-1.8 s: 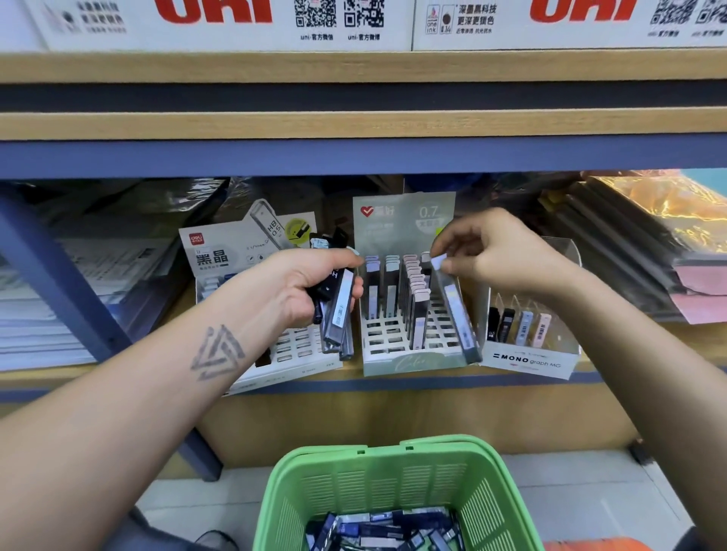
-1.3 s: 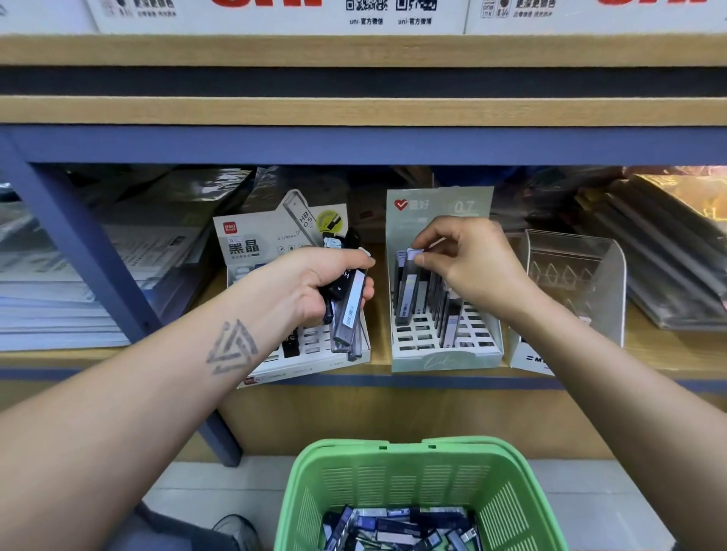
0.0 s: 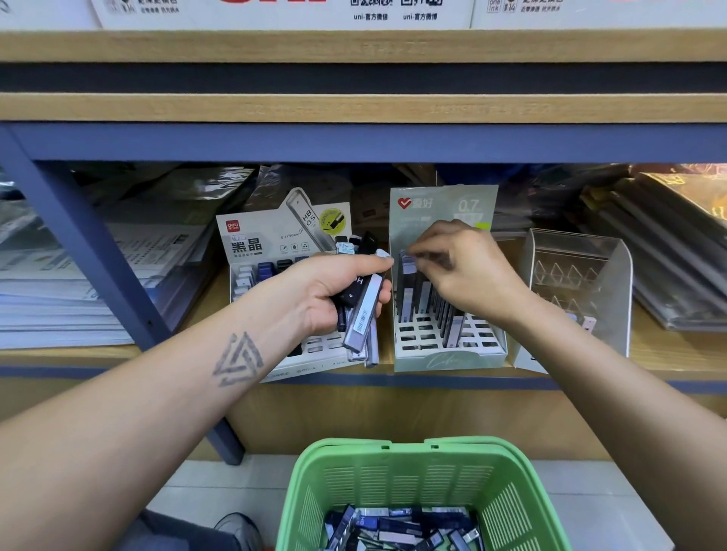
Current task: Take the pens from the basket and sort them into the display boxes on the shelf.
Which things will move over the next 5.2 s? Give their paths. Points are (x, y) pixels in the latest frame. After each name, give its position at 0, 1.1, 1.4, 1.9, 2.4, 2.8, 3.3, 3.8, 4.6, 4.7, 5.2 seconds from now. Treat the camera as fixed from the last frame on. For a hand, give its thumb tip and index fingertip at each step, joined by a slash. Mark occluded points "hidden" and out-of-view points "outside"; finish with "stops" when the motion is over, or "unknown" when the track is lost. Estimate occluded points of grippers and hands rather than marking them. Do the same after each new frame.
bunch of pencil lead cases: (357, 300) (371, 303) (355, 302) (365, 304) (370, 317) (371, 318) (368, 317) (321, 285) (217, 294) (217, 293) (218, 285)
long lead case with pale blue label: (363, 311) (411, 294) (437, 287) (431, 286) (429, 294) (426, 293) hidden hidden hidden hidden hidden
black HB 0.5 lead case: (356, 273) (380, 274) (359, 275) (369, 278) (381, 285) (386, 287) (413, 274) (380, 272) (324, 288) (323, 285) (321, 260)
left hand: (398, 268)/(392, 278) (419, 275)/(411, 276) (396, 272)/(385, 280) (406, 274)/(396, 285) (421, 281)/(402, 288) (427, 285)/(406, 288) (415, 254)/(412, 288) (369, 264)/(357, 261) (263, 263)/(252, 267) (263, 263)/(250, 267) (259, 255)/(251, 259)
right hand: (420, 254)/(406, 244) (440, 246)/(439, 237) (445, 253)/(446, 244) (434, 252)/(434, 247) (432, 262)/(430, 260) (444, 258)/(422, 256) (437, 244)/(434, 241) (388, 286)/(386, 271) (327, 275)/(321, 256) (327, 271)/(320, 255) (329, 249)/(318, 241)

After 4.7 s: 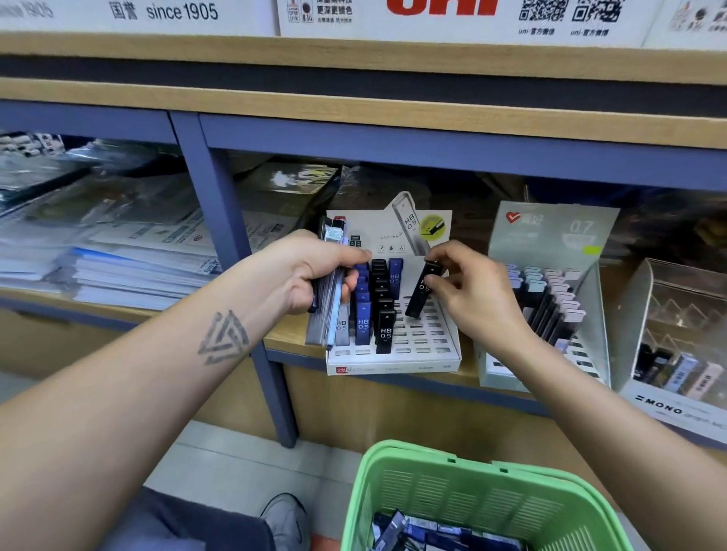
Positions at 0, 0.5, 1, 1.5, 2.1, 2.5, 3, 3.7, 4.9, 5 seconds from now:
bunch of pencil lead cases: (327, 284) (326, 277) (329, 279) (331, 282) (354, 288) (385, 280) (403, 270) (476, 294) (445, 290) (445, 295)
black HB 0.5 lead case: (424, 290) (415, 265) (410, 277) (409, 279) hidden hidden hidden hidden hidden hidden
long lead case with lavender cap: hidden hidden hidden hidden hidden (401, 289) (442, 271) (543, 315) (520, 319) (517, 319)
small black lead case: hidden hidden hidden hidden hidden hidden hidden (515, 245) (476, 246) (476, 250)
long lead case with pale blue cap: hidden hidden hidden hidden hidden hidden hidden (477, 296) (445, 293) (445, 296)
left hand: (371, 261)/(360, 263) (367, 253)/(359, 256) (369, 255)/(359, 259) (371, 258)/(361, 262) (396, 259)/(391, 262) (418, 236)/(412, 245) (423, 221)/(425, 236) (538, 284)/(530, 278) (489, 266)/(490, 280) (491, 269)/(490, 282)
right hand: (429, 277)/(425, 260) (427, 255)/(417, 246) (432, 267)/(412, 259) (429, 270)/(418, 260) (401, 268)/(391, 257) (409, 327)/(402, 294) (455, 303)/(434, 283) (539, 246)/(533, 233) (519, 284)/(514, 281) (522, 281)/(512, 278)

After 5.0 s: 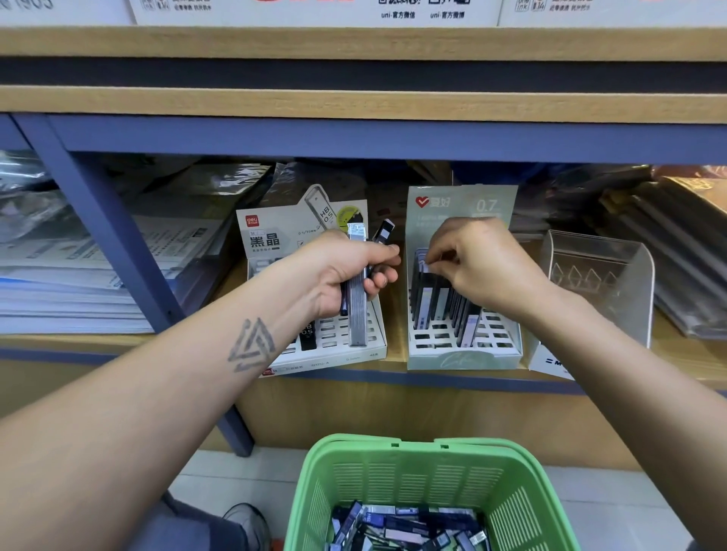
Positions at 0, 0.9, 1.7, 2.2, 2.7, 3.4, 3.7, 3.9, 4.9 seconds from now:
bunch of pencil lead cases: (357, 284) (354, 301) (375, 272) (460, 269) (518, 294) (514, 310) (513, 313) (515, 335) (497, 331)
small light blue lead case: hidden (411, 266) (450, 257) (560, 254) (650, 282) (599, 335) (600, 336) (609, 338) (609, 338)
small black lead case: (382, 236) (386, 259) (407, 221) (496, 217) (565, 246) (564, 265) (563, 268) (569, 293) (577, 309)
long lead case with pale blue cap: (357, 285) (354, 304) (376, 274) (461, 271) (519, 296) (515, 312) (514, 315) (515, 338) (497, 336)
left hand: (398, 254)/(399, 267) (401, 279)/(406, 280) (424, 256)/(422, 250) (509, 250)/(506, 245) (575, 269)/(565, 278) (573, 288)/(560, 300) (571, 294)/(563, 305) (578, 316)/(576, 325) (553, 334)/(544, 315)
right hand: (430, 262)/(422, 261) (431, 253)/(425, 242) (464, 284)/(458, 252) (569, 296)/(561, 254) (655, 278)/(654, 255) (609, 330)/(591, 321) (618, 329)/(596, 315) (601, 314)/(585, 297) (600, 320)/(596, 297)

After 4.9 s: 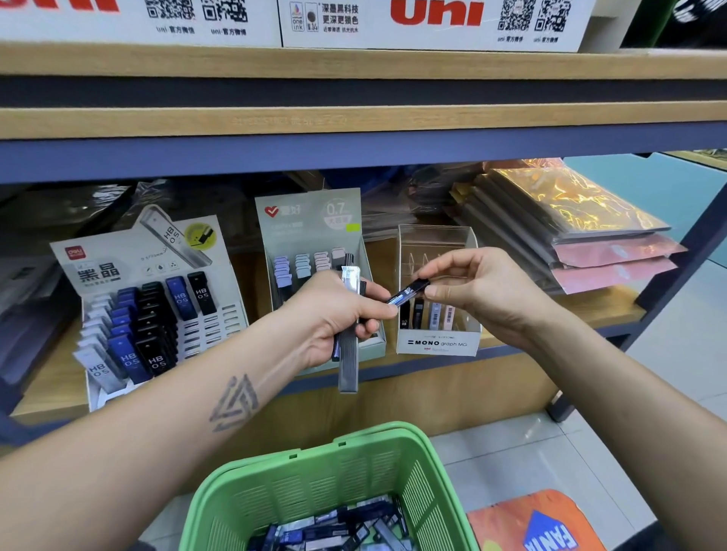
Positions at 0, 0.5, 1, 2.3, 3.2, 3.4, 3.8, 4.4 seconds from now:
bunch of pencil lead cases: (348, 325) (350, 316) (343, 308) (355, 342) (344, 331) (349, 331) (361, 328) (353, 335)
small black lead case: (408, 293) (425, 273) (433, 282) (417, 312) (417, 312) (417, 312) (417, 312) hidden
small dark blue lead case: hidden hidden hidden hidden (401, 283) (407, 281) (416, 281) (424, 308)
long lead case with pale blue cap: (349, 329) (351, 319) (345, 310) (356, 344) (346, 333) (351, 332) (362, 329) (355, 337)
left hand: (392, 319)/(387, 302) (392, 300)/(388, 293) (382, 290)/(384, 287) (398, 335)/(405, 326) (387, 309)/(389, 307) (391, 307)/(392, 302) (401, 302)/(404, 307) (396, 314)/(397, 316)
right hand: (429, 299)/(423, 280) (443, 267)/(442, 249) (445, 266)/(442, 259) (402, 268)/(391, 261) (421, 277)/(408, 263) (428, 279)/(414, 260) (431, 268)/(428, 255) (429, 297)/(423, 294)

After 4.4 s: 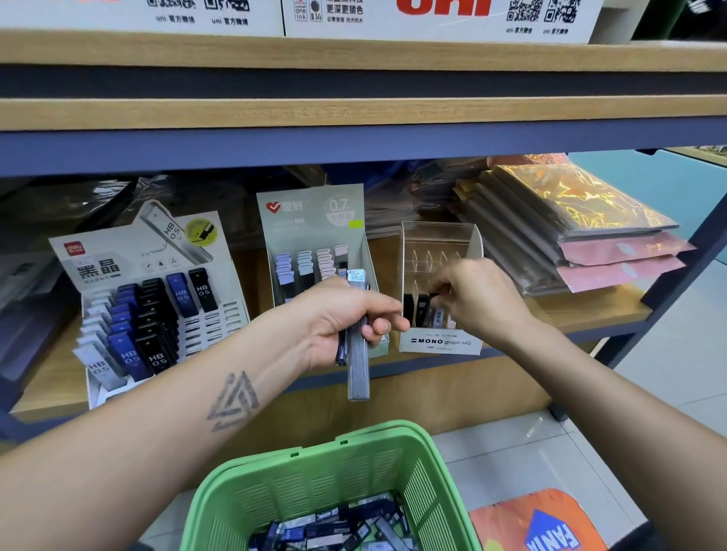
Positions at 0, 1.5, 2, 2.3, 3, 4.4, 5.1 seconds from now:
bunch of pencil lead cases: (356, 333) (344, 368) (270, 396) (222, 393) hidden hidden hidden
long lead case with pale blue cap: (358, 335) (391, 315) (342, 316) (296, 315) (302, 289) (310, 297) (310, 297)
small black lead case with blue label: hidden hidden hidden hidden hidden (280, 272) (423, 264)
small navy lead case: hidden hidden hidden hidden hidden (184, 338) (357, 283)
left hand: (399, 312)/(401, 314) (398, 306)/(402, 340) (327, 356)/(334, 370) (299, 356)/(296, 346) (244, 296)/(286, 250) (238, 311)/(245, 291) (379, 270)/(380, 274)
right hand: (432, 295)/(426, 291) (419, 274)/(413, 271) (343, 270)/(344, 261) (308, 279)/(304, 264) (309, 266)/(301, 259) (308, 260)/(303, 253) (437, 257)/(435, 241)

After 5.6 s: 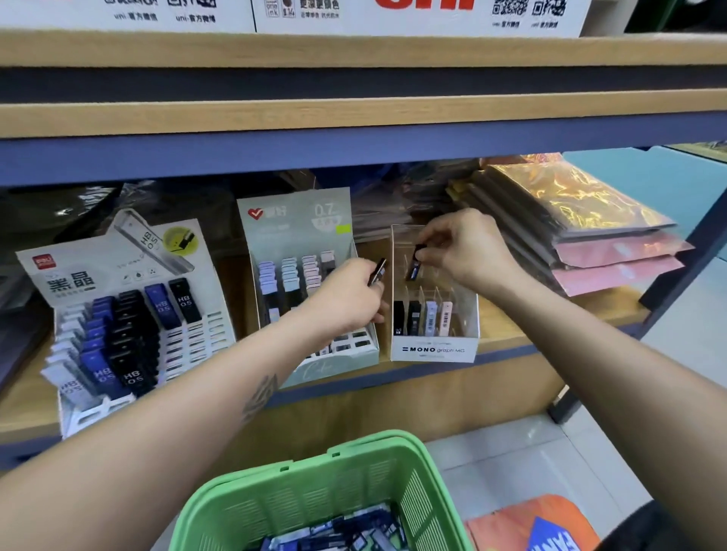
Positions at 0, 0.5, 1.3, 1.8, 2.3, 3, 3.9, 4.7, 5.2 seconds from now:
small black lead case with blue label: (416, 264) (399, 273) (397, 273) (397, 272) (397, 272) (397, 272) (397, 272) hidden hidden
small navy lead case: (377, 273) (387, 289) (393, 281) (396, 284) (418, 261) (413, 275) hidden hidden hidden
left hand: (378, 281)/(386, 279) (380, 299)/(390, 306) (377, 301)/(387, 296) (393, 312)/(383, 295) (386, 310)/(381, 267) (385, 325)/(390, 313) outside outside outside
right hand: (419, 250)/(415, 237) (408, 265)/(396, 259) (406, 261)/(406, 255) (414, 267)/(409, 255) (427, 250)/(426, 238) (416, 262)/(405, 254) (361, 532)/(347, 538) outside/(368, 547) outside

